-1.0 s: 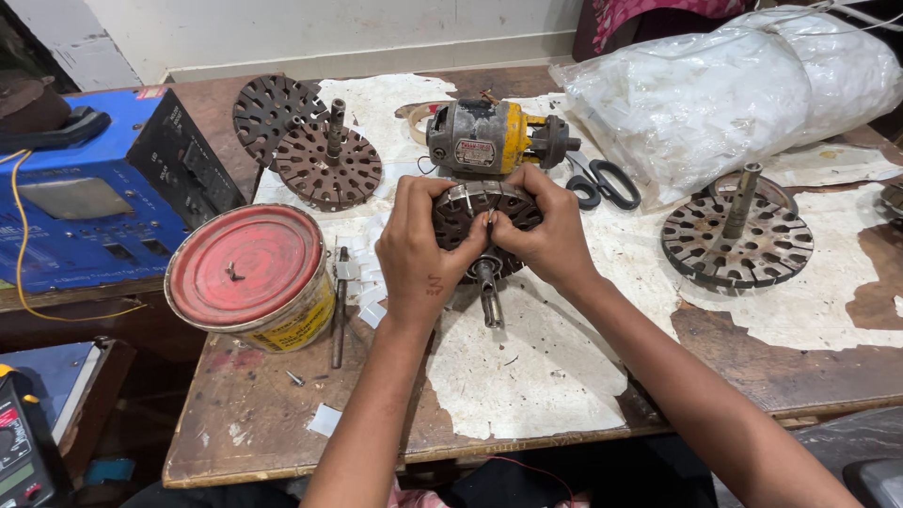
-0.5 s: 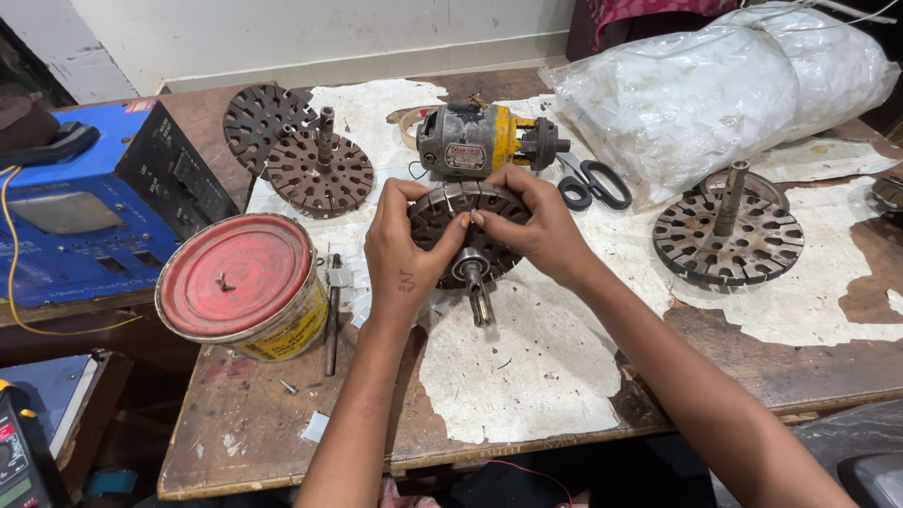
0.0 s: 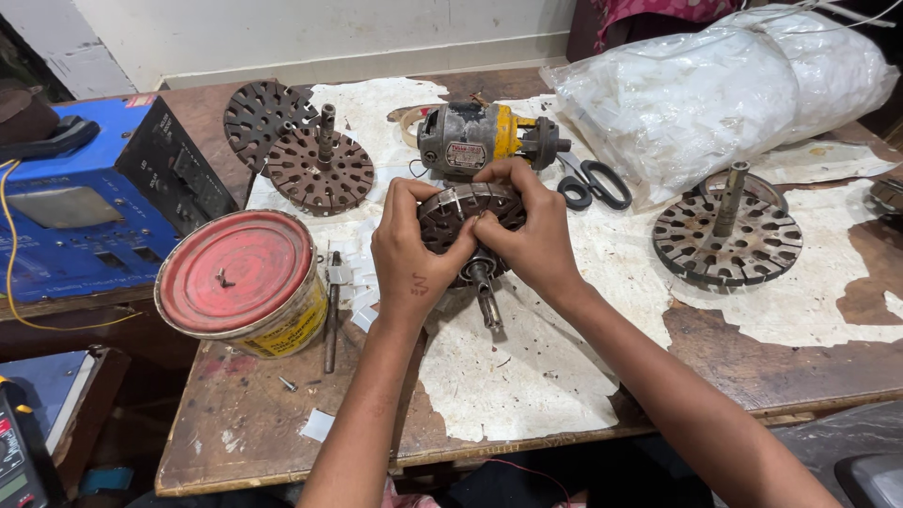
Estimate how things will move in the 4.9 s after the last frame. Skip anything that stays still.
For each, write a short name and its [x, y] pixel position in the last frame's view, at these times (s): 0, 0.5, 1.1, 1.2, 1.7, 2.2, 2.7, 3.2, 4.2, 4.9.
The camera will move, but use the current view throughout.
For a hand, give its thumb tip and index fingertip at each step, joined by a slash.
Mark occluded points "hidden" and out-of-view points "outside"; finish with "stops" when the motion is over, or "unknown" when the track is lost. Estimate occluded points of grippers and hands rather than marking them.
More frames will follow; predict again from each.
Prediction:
slotted metal fan stator with shaft and bearing: [473, 234] [471, 236] [470, 235] [470, 235] [465, 230] [442, 221] stops
left hand: [473, 218]/[434, 197] [468, 219]/[437, 192] [467, 216]/[441, 204] [468, 216]/[440, 205] [456, 206]/[432, 207] [415, 197]/[404, 200] [414, 207]/[387, 187] [448, 253]/[432, 205] [41, 294]/outside [56, 281]/outside
right hand: [481, 220]/[482, 185] [509, 176]/[488, 192] [497, 192]/[485, 196] [501, 185]/[490, 196] [529, 193]/[521, 200] [515, 170]/[495, 167] [458, 242]/[461, 192] [461, 244]/[456, 186] [506, 240]/[499, 188] [520, 238]/[514, 188]

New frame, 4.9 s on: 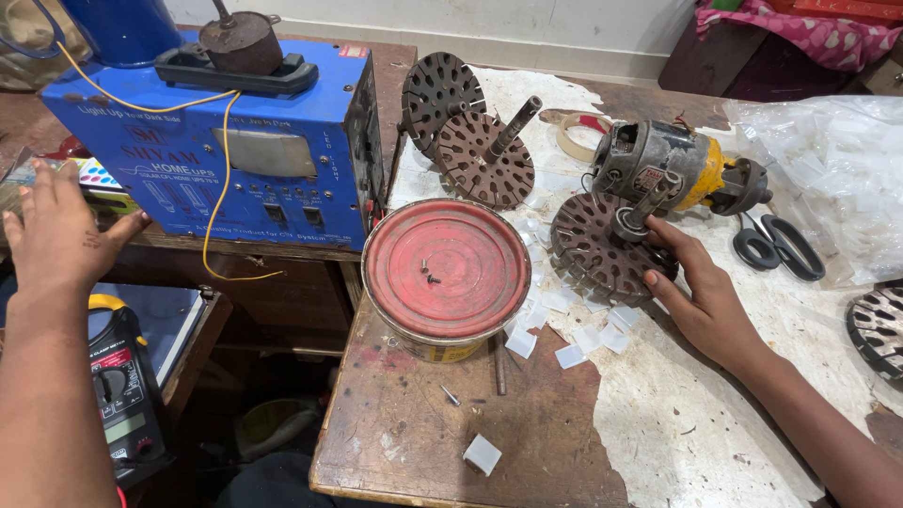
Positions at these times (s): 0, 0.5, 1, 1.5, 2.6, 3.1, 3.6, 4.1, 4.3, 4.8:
slotted metal fan stator with shaft and bearing: [614, 246] [614, 246] [614, 246] [614, 246] [614, 246] [614, 246] [593, 237] [595, 236] [598, 245] [607, 244]
wide paintbrush with dark red handle: [10, 202] outside outside outside [747, 105] [717, 150] [727, 134] [738, 141] [704, 157] [690, 192]
left hand: [164, 210]/[58, 132] [78, 173]/[35, 183] outside outside [638, 138]/[606, 91] [571, 203]/[564, 157] [561, 213]/[566, 161] [579, 221]/[587, 166] [597, 180]/[580, 190] [550, 188]/[501, 177]
right hand: [648, 275]/[654, 220] [654, 274]/[659, 220] [645, 272]/[649, 219] [611, 258]/[616, 206] [712, 106]/[690, 97] [671, 176]/[732, 115] [669, 139]/[733, 95] [677, 151]/[751, 120] [653, 161]/[743, 117] [639, 208]/[675, 171]

